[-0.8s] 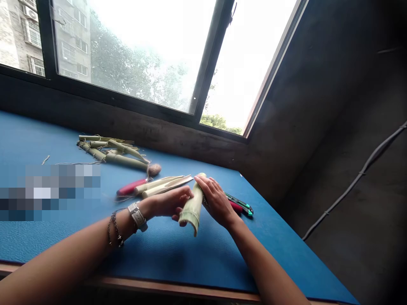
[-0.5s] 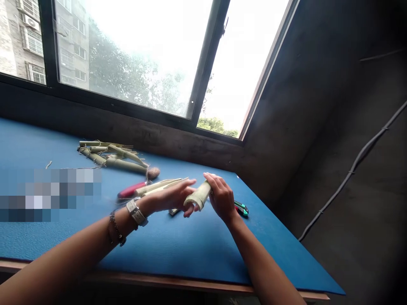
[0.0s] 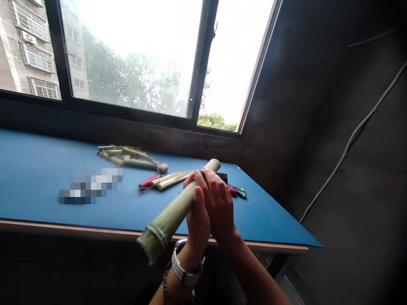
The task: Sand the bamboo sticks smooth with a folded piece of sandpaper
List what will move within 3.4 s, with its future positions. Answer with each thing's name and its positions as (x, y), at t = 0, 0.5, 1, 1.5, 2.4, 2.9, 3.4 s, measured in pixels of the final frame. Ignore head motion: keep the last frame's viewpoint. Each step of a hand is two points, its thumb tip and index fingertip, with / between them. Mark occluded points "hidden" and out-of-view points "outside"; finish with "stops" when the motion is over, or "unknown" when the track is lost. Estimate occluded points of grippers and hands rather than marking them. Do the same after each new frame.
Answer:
thick green bamboo tube: (183, 203) (166, 282) (193, 297) (193, 297) (196, 281) (201, 294) (197, 302)
folded dark sandpaper: (220, 179) (282, 247) (224, 217) (225, 228) (227, 229) (234, 230) (211, 292)
left hand: (202, 188)/(199, 175) (165, 233)/(167, 237) (188, 272)/(202, 277) (193, 278)/(205, 282) (195, 277)/(206, 278) (201, 295)/(209, 279) (211, 302)/(205, 266)
right hand: (198, 187)/(196, 169) (266, 236)/(274, 214) (225, 221)/(205, 207) (227, 242)/(210, 231) (236, 248)/(217, 237) (245, 256)/(233, 246) (214, 281)/(225, 260)

